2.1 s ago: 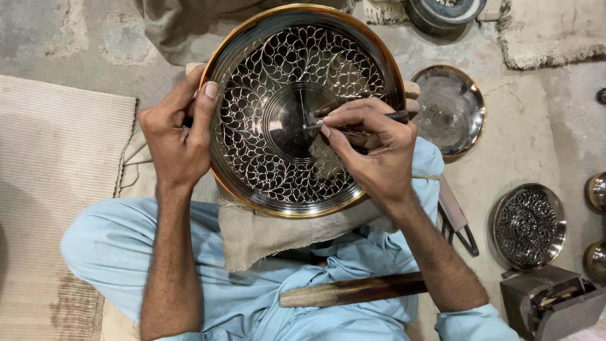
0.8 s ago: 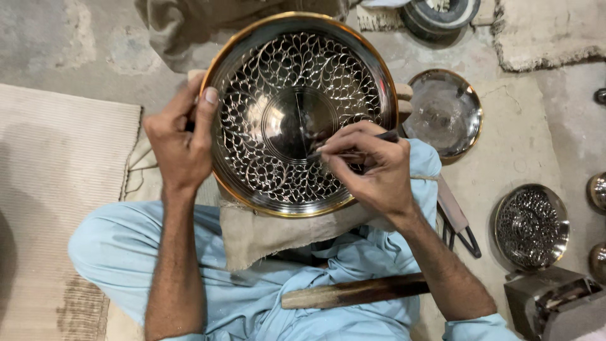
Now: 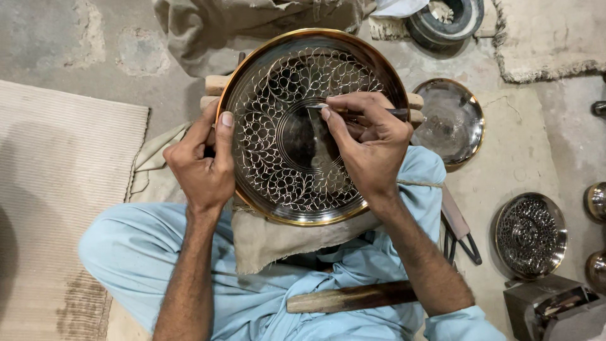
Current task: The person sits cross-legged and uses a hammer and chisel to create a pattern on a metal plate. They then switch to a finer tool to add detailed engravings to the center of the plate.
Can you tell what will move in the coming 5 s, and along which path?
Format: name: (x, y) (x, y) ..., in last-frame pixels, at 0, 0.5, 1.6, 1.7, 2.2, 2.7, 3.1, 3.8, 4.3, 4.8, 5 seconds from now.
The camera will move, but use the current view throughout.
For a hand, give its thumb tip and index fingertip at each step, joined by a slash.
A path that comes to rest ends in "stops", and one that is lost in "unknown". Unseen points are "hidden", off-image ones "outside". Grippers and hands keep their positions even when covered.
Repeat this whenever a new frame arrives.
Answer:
slim dark engraving chisel: (359, 110) (358, 111) (355, 118) (356, 114) (351, 121) (345, 128) (341, 132) (335, 138) (330, 139) stops
right hand: (327, 111)/(331, 99) (326, 111)/(329, 102) (326, 115)/(328, 106) (325, 115)/(328, 105) (321, 121)/(324, 113) (316, 128)/(318, 121) (311, 132)/(313, 124) (304, 141)/(304, 132) (302, 145)/(301, 137) (298, 153)/(296, 143) (298, 151)/(295, 142)

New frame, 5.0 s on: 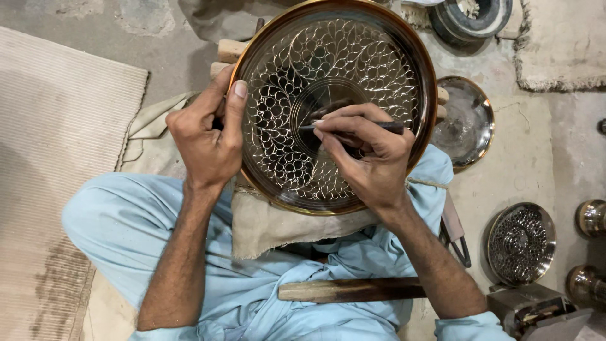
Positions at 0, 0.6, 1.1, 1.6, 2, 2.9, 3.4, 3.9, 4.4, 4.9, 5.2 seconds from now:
large engraved black plate with brass rim: (332, 107) (331, 106) (326, 107) (328, 108) (325, 107) (323, 106) (324, 107) (324, 109) (324, 108) (321, 109) (319, 109)
slim dark engraving chisel: (352, 127) (350, 122) (409, 65) (388, 66) (385, 65) (384, 62) (388, 66) (393, 72) (401, 78) (409, 91) (413, 102)
left hand: (237, 85)/(231, 62) (235, 83)/(231, 62) (235, 82)/(231, 58) (236, 82)/(231, 60) (235, 83)/(230, 60) (230, 84)/(225, 62) (233, 79)/(227, 55) (236, 74)/(230, 49) (235, 74)/(228, 53) (232, 76)/(224, 54) (229, 82)/(220, 64)
right hand: (319, 134)/(318, 124) (317, 137)/(315, 128) (361, 89)/(355, 82) (348, 85)/(343, 75) (343, 88)/(340, 79) (344, 89)/(342, 82) (346, 93)/(346, 88) (353, 100)/(352, 95) (362, 106)/(360, 102) (368, 114)/(367, 110) (372, 117)/(370, 112)

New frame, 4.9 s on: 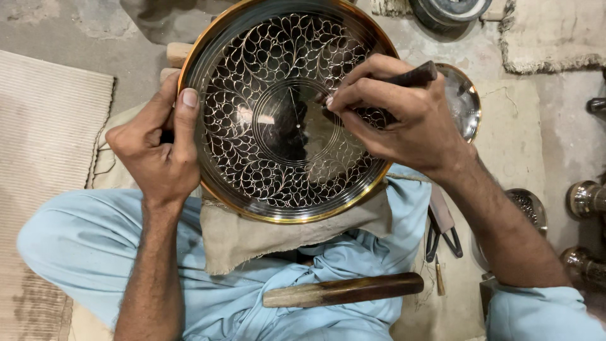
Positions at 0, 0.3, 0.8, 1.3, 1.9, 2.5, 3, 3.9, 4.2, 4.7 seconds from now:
large engraved black plate with brass rim: (290, 109) (289, 109) (288, 110) (292, 105) (307, 105) (285, 104) (294, 123) (284, 135) (282, 137) (284, 142)
slim dark engraving chisel: (382, 86) (387, 98) (393, 113) (476, 140) (448, 57) outside (431, 38) (376, 84) (350, 78) (343, 82)
left hand: (188, 79)/(177, 55) (185, 85)/(176, 65) (180, 93)/(173, 74) (184, 81)/(174, 56) (224, 174)/(214, 183) (180, 95)/(158, 84) (220, 184)/(220, 198) (195, 76)/(192, 58) (195, 82)/(189, 64) (197, 86)/(192, 69)
right hand: (340, 113)/(339, 108) (345, 115)/(342, 110) (347, 119)/(347, 115) (417, 145)/(416, 141) (400, 63)/(402, 60) outside (382, 57)/(382, 43) (340, 113)/(335, 98) (320, 114)/(309, 109) (317, 118)/(303, 112)

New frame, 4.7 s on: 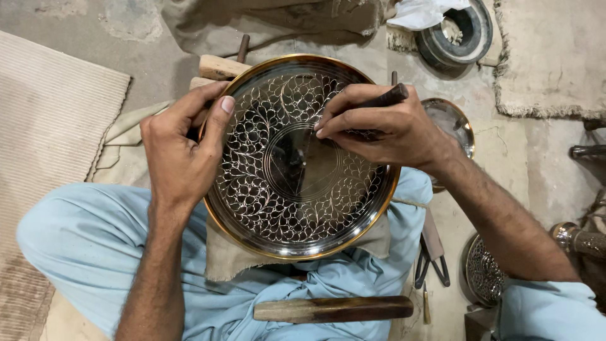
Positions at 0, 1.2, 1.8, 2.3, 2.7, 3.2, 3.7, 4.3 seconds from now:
slim dark engraving chisel: (363, 110) (359, 110) (359, 111) (359, 111) (360, 112) (363, 114) (369, 118) (378, 127)
right hand: (334, 140)/(324, 133) (329, 143)/(324, 136) (331, 145)/(322, 137) (331, 144)/(323, 137) (332, 145)/(325, 136) (333, 144)/(327, 135) (335, 145)/(331, 137) (339, 147)/(337, 140)

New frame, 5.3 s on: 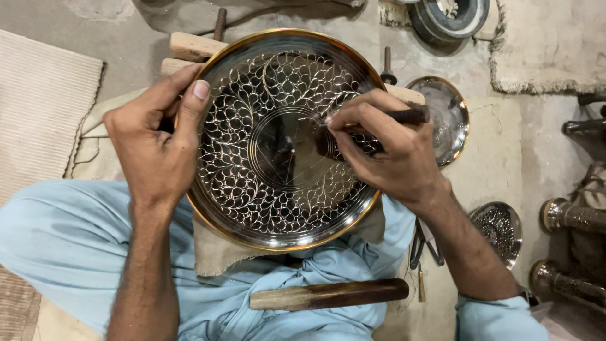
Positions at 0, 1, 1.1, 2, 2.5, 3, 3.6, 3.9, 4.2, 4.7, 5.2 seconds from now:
slim dark engraving chisel: (378, 118) (381, 133) (382, 133) (378, 110) (378, 115) (379, 117) (382, 130) (382, 135) (382, 138) (382, 143) (382, 148)
left hand: (199, 82)/(192, 64) (197, 87)/(189, 72) (197, 88)/(189, 73) (206, 129)/(196, 104) stops
right hand: (334, 127)/(334, 122) (341, 135)/(339, 127) (340, 137)/(340, 128) (336, 122)/(336, 117) (335, 121)/(335, 117) (338, 123)/(337, 117) (342, 129)/(341, 122) (340, 132)/(341, 123) (340, 134)/(341, 125) (342, 134)/(341, 128) (343, 138)/(345, 129)

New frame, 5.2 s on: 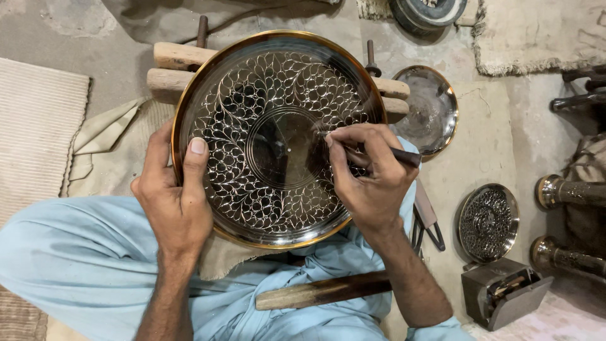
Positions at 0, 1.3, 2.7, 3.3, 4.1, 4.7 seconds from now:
slim dark engraving chisel: (373, 148) (383, 125) (316, 146) stops
left hand: (197, 140)/(186, 118) (206, 152)/(193, 149) (219, 171)/(210, 172) stops
right hand: (334, 141)/(335, 133) (351, 113)/(356, 108) (286, 148)/(290, 137) (286, 148)/(288, 137) (284, 151)/(286, 140) (282, 155)/(279, 143)

